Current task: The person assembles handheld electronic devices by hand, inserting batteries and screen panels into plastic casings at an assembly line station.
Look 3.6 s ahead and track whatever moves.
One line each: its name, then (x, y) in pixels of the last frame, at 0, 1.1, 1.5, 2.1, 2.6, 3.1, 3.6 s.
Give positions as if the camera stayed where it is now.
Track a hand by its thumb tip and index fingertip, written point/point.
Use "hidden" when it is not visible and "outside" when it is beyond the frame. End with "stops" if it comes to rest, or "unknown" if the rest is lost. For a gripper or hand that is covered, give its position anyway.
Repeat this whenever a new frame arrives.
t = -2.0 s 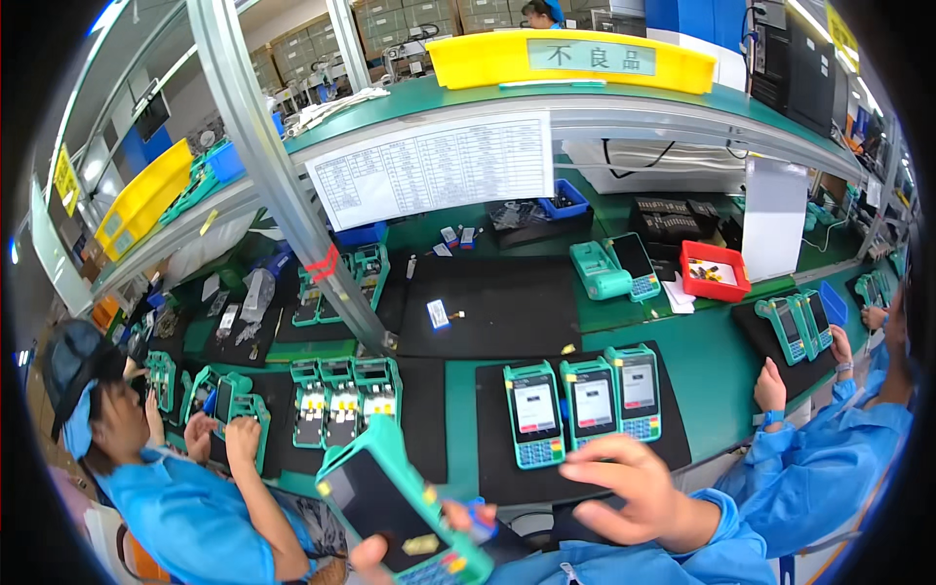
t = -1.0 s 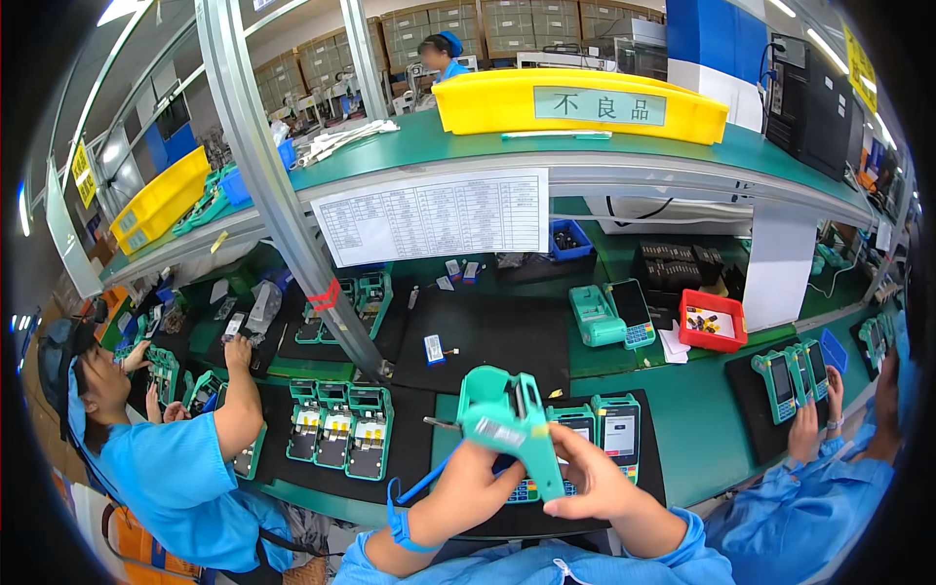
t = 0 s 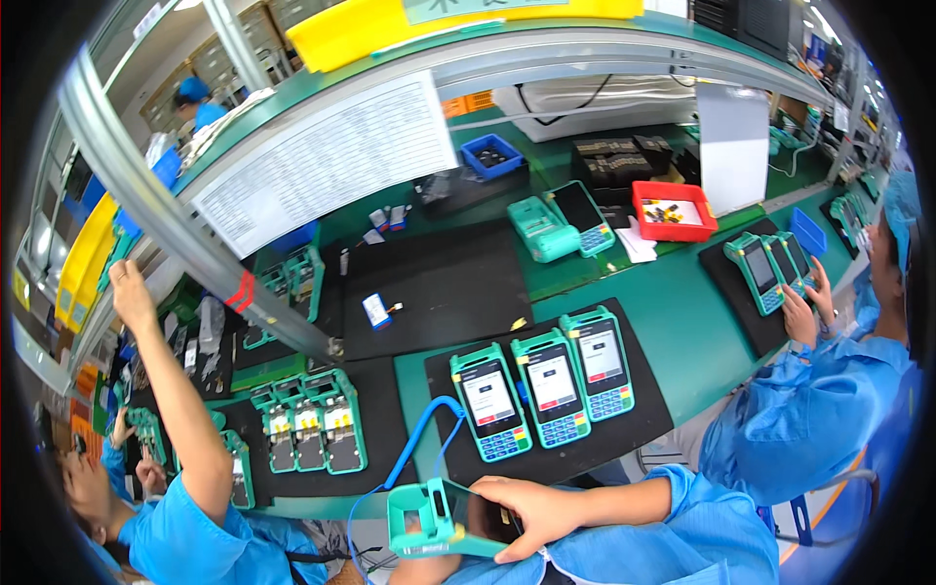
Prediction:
green payment terminal with yellow sticker: (456, 522) (475, 256) stops
blue battery pack: hidden (433, 488) (449, 326) (441, 291) stops
blue-handled tweezers: hidden (353, 483) (362, 486) (373, 489) (390, 429) (525, 385) (484, 482)
black foam mat: (547, 402) (547, 402) (547, 402) (547, 402) (542, 400) (640, 357) (665, 342)
green payment terminal: (490, 402) (490, 402) (490, 402) (490, 402) (490, 402) (610, 354) (635, 346)
green payment terminal: (551, 388) (551, 388) (551, 388) (551, 388) (551, 388) (659, 333) (681, 327)
green payment terminal: (598, 364) (598, 364) (598, 364) (598, 364) (598, 364) (695, 312) (713, 307)
left hand: (358, 450)/(362, 442) (437, 485)/(435, 472) outside (437, 514)/(436, 501) (430, 439)/(426, 436) (559, 418)/(556, 391) (503, 528)/(515, 521)
right hand: (496, 559)/(468, 504) (442, 506)/(418, 469) (448, 330)/(443, 314) (587, 343)/(580, 318) (651, 402)/(656, 378) (716, 361)/(724, 339) (487, 475)/(468, 475)

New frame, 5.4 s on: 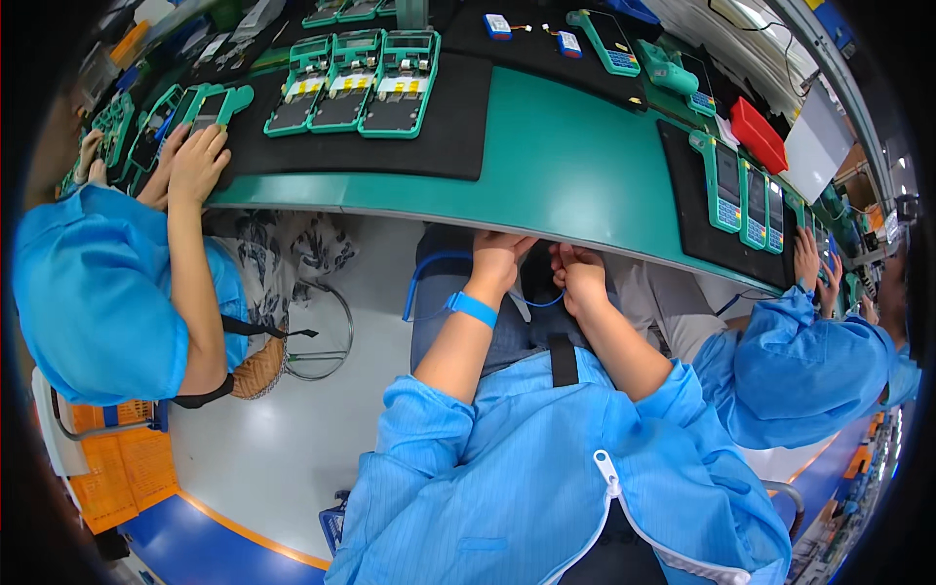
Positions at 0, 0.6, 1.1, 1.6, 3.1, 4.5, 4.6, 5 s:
black foam mat: (366, 105) (366, 105) (425, 121) (542, 159) stops
green payment terminal: (401, 83) (401, 83) (468, 110) (605, 135) stops
green payment terminal: (347, 82) (347, 82) (408, 91) (547, 116) stops
green payment terminal: (298, 86) (298, 86) (346, 96) hidden hidden (482, 107) stops
blue battery pack: hidden hidden hidden hidden hidden (590, 164) (628, 156) (649, 188)
blue battery pack: hidden hidden hidden hidden hidden (572, 149) (584, 140) (394, 112)
blue battery pack: hidden hidden hidden hidden hidden (557, 142) (553, 135) (375, 124)
left hand: (525, 220)/(520, 206) (432, 270)/(429, 256) (349, 226)/(293, 207) (468, 304)/(481, 291) (675, 369)/(655, 366) (560, 129)/(584, 133) (561, 119)/(578, 123) (377, 109)/(389, 103)
right hand: (562, 239)/(553, 249) (488, 236)/(492, 197) (538, 234)/(523, 198) (640, 333)/(650, 304) (585, 526)/(591, 534) (583, 169)/(612, 126) (601, 151)/(620, 126) (649, 197)/(662, 172)

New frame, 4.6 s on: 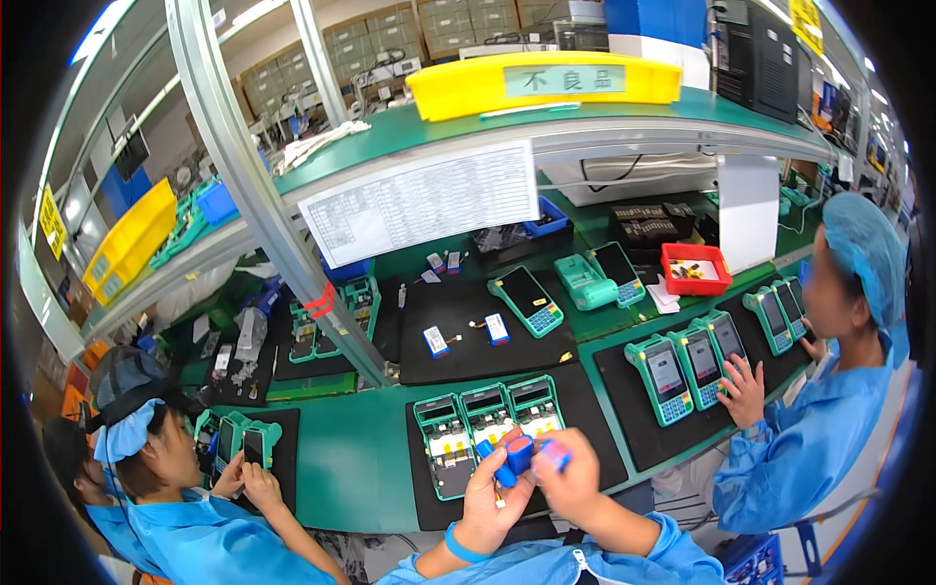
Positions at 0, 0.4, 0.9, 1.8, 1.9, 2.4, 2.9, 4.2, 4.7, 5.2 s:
blue battery pack: (551, 455) (595, 422) (607, 407) (546, 440) (546, 438) (556, 447) (558, 453) (559, 447) (558, 443) (549, 418)
blue battery pack: (518, 455) (389, 464) (377, 460) (383, 466) (385, 467) (387, 469) (388, 468) (391, 463) (388, 468) (440, 479)
blue battery pack: (494, 464) (380, 480) (368, 474) (373, 480) (375, 480) (376, 481) (374, 480) (376, 476) (372, 475) (415, 489)
left hand: (494, 453)/(512, 438) (377, 471)/(383, 454) (359, 464)/(368, 452) (366, 473)/(379, 459) (367, 473)/(380, 459) (369, 475)/(381, 462) (373, 476)/(382, 461) (379, 472)/(385, 457) (371, 473)/(390, 457) (440, 497)/(435, 473)
right hand: (530, 462)/(539, 434) (601, 431)/(605, 407) (600, 416)/(597, 412) (544, 446)/(550, 455) (546, 445)/(553, 452) (551, 452)/(562, 462) (550, 456)/(568, 464) (551, 449)/(571, 447) (546, 451)/(556, 445) (447, 458)/(434, 459)

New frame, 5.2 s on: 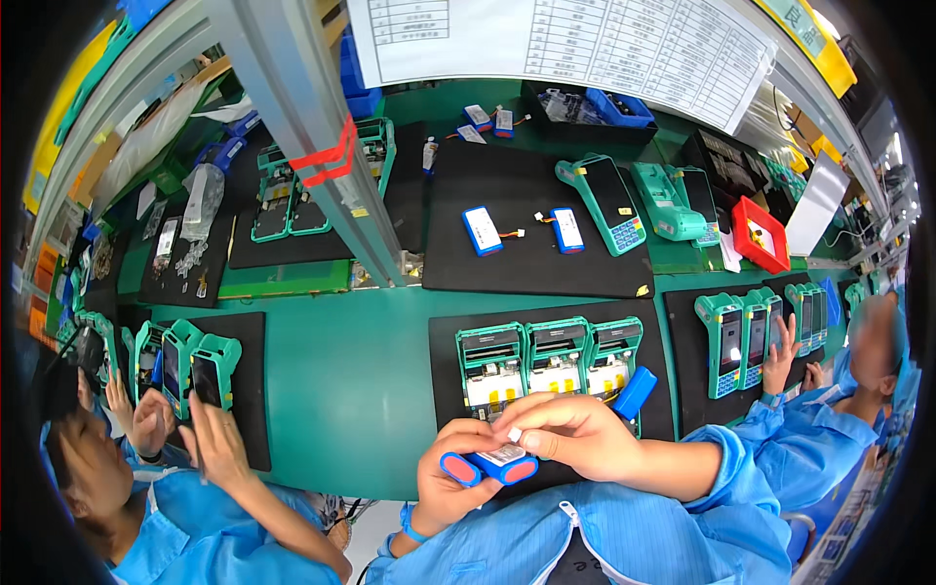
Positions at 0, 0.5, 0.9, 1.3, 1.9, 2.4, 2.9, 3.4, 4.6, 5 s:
blue battery pack: (507, 462) (615, 411) (597, 378) (588, 384) (583, 369) (587, 429) (584, 436) (581, 437) hidden hidden
blue battery pack: (462, 468) (402, 435) (400, 432) (405, 432) (406, 431) (409, 435) (415, 438) (416, 439) (461, 431) (487, 428)
left hand: (500, 481)/(490, 445) (429, 426)/(410, 395) (425, 424)/(413, 400) (433, 425)/(423, 402) (434, 425)/(425, 402) (438, 427)/(427, 402) (445, 432)/(430, 405) (449, 436)/(432, 407) (445, 435)/(470, 406) (470, 443)/(493, 407)
right hand: (527, 438)/(503, 436) (586, 428)/(584, 422) (568, 420)/(559, 411) (568, 420)/(556, 413) (563, 413)/(562, 404) (562, 406)/(576, 411) (560, 403)/(579, 405) (557, 408)/(573, 412) (502, 487)/(480, 478) (495, 485)/(484, 475)

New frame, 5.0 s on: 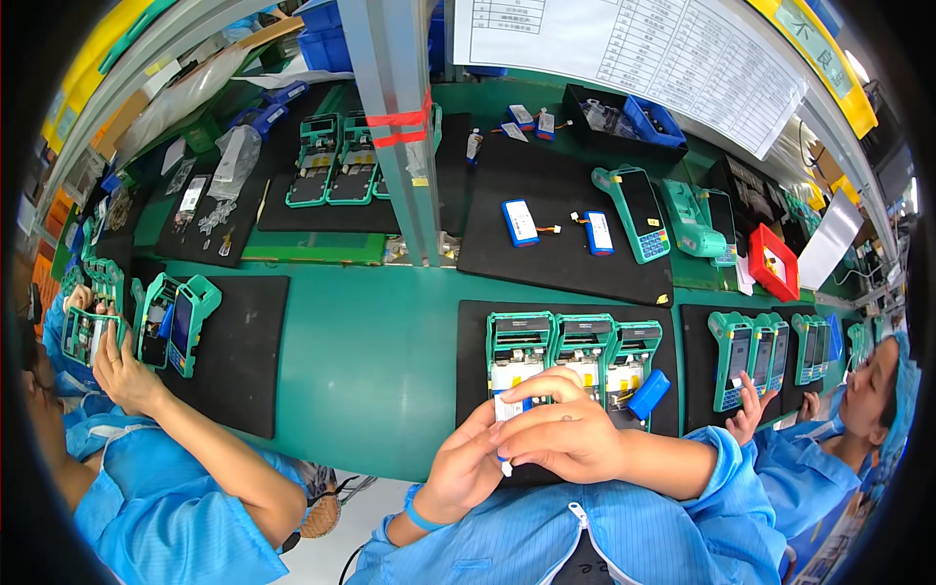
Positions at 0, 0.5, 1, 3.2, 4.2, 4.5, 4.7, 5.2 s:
blue battery pack: (510, 411) (580, 397) (526, 354) (507, 368) (498, 357) (509, 367) (509, 367) (514, 373)
left hand: (491, 425)/(515, 392) (479, 402)/(473, 380) (484, 409)/(485, 390) (479, 400)/(486, 385) (485, 396)/(488, 384) (493, 395)/(489, 383) (507, 396)/(487, 384) (511, 414)/(475, 367)
right hand: (514, 467)/(505, 456) (541, 416)/(545, 409) (525, 406)/(526, 404) (520, 398)/(519, 398) (508, 395)/(513, 395) (555, 417)/(538, 399) (642, 395)/(653, 375) (620, 422)/(653, 366)

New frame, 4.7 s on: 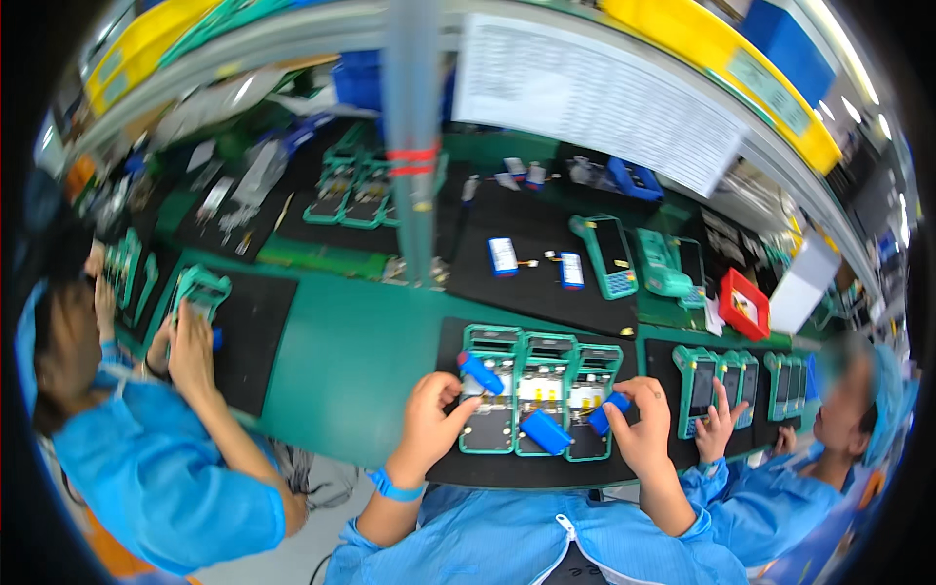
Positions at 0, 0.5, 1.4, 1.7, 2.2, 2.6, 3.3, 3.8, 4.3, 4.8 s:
green payment terminal: (592, 401) (592, 401) (576, 401) (588, 405) (639, 383) (630, 401) (603, 404) stops
green payment terminal: (543, 393) (543, 393) (543, 393) (543, 393) (543, 393) (543, 393) (543, 393) (533, 398) (561, 398) (552, 403)
blue battery pack: (608, 411) (618, 412) (584, 440) (597, 452) (642, 411) (626, 415) hidden hidden hidden hidden
blue battery pack: (546, 431) (546, 431) (546, 431) (546, 431) (546, 431) (546, 431) (546, 431) (528, 435) (542, 406) (524, 421)
left hand: (478, 405)/(461, 392) (481, 422)/(452, 372) (528, 423)/(483, 380) (531, 424)/(486, 381) (606, 474)/(609, 420) (596, 461)/(590, 406) (538, 477)/(547, 453) (534, 351)/(559, 337) (574, 328)/(572, 336) (570, 360)/(546, 351)
right hand: (604, 414)/(614, 395) (584, 440)/(616, 391) (570, 427)/(591, 397) (581, 439)/(608, 376) (633, 410)/(655, 365) (629, 426)/(644, 400) (606, 446)/(618, 419) stops

